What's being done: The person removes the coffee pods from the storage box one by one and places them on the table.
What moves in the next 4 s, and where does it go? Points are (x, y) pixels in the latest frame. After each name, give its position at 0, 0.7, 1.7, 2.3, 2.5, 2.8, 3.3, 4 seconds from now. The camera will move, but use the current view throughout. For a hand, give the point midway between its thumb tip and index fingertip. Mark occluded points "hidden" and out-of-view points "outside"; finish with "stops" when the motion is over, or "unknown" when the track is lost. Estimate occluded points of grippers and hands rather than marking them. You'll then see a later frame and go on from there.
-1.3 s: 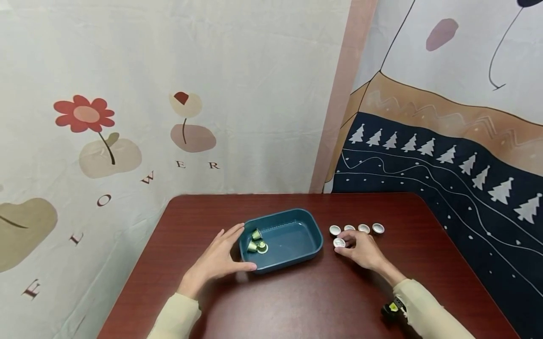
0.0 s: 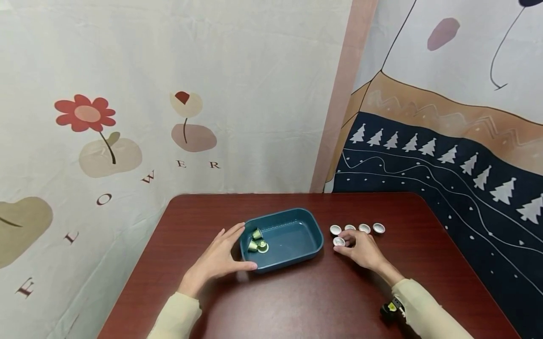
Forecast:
right hand: (329, 245) (332, 245) (337, 234) (320, 225) (312, 224) (298, 224) (280, 226) (259, 232)

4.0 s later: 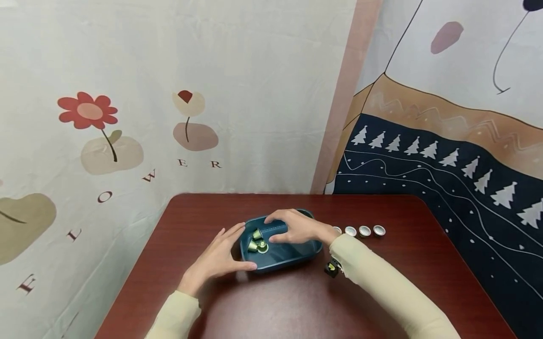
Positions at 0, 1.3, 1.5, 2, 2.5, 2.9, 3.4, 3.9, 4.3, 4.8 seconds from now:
green coffee pod with silver lid: (262, 246) (262, 246) (264, 246) (267, 248) (269, 246) (271, 243) (273, 240) (276, 237) (278, 233) (282, 229)
right hand: (260, 232) (250, 248) (252, 250) (257, 252) (261, 247) (263, 243) (266, 242) (269, 239) (270, 235) (274, 231)

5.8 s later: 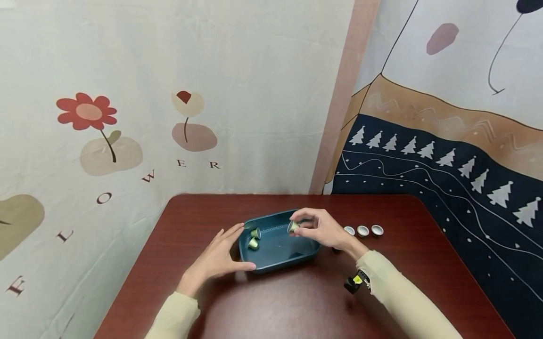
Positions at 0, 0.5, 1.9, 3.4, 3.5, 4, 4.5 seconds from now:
green coffee pod with silver lid: (293, 227) (301, 225) (333, 227) (357, 238) (358, 239) (357, 242) (355, 243)
right hand: (285, 227) (295, 227) (321, 231) (346, 242) (346, 244) stops

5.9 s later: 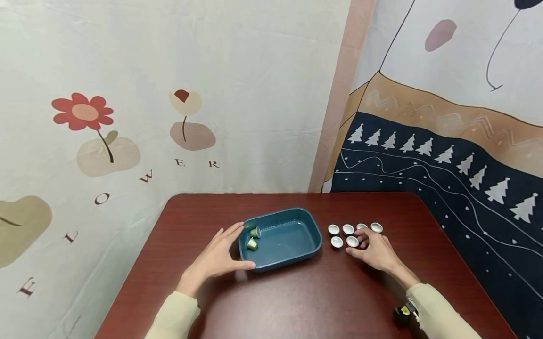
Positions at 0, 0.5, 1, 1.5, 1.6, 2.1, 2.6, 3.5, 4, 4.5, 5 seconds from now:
right hand: (344, 244) (349, 235) (341, 226) (322, 222) (317, 222) (290, 226) (268, 229) (248, 241) (244, 245) (241, 251) (241, 255)

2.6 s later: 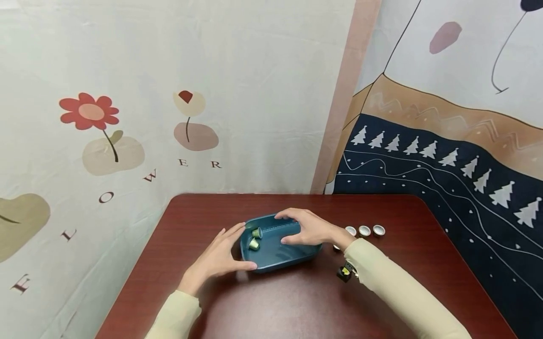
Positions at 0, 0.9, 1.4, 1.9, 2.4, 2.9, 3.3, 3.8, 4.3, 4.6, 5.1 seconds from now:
green coffee pod with silver lid: (255, 245) (255, 245) (255, 245) (252, 249) (252, 251) (254, 250) (258, 245) (262, 241) (269, 235) (273, 234) (277, 231)
right hand: (271, 230) (250, 241) (246, 245) (243, 251) (243, 255) (246, 252) (249, 247) (254, 244) (260, 240) (264, 238) (267, 233)

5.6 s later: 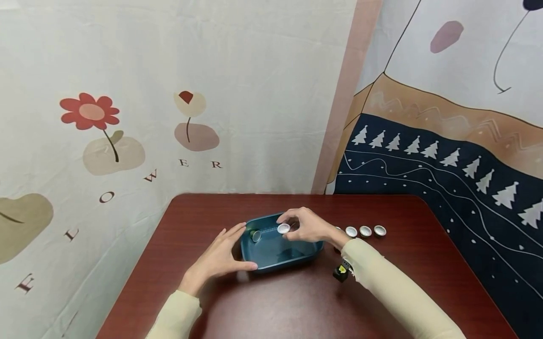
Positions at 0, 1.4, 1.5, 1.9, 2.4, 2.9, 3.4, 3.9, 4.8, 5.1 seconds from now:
green coffee pod with silver lid: (283, 229) (314, 228) (318, 228) (333, 229) (348, 231) (362, 234) (371, 238) (373, 242) stops
right hand: (273, 231) (303, 233) (307, 232) (321, 233) (336, 234) (350, 238) (359, 241) (362, 246) stops

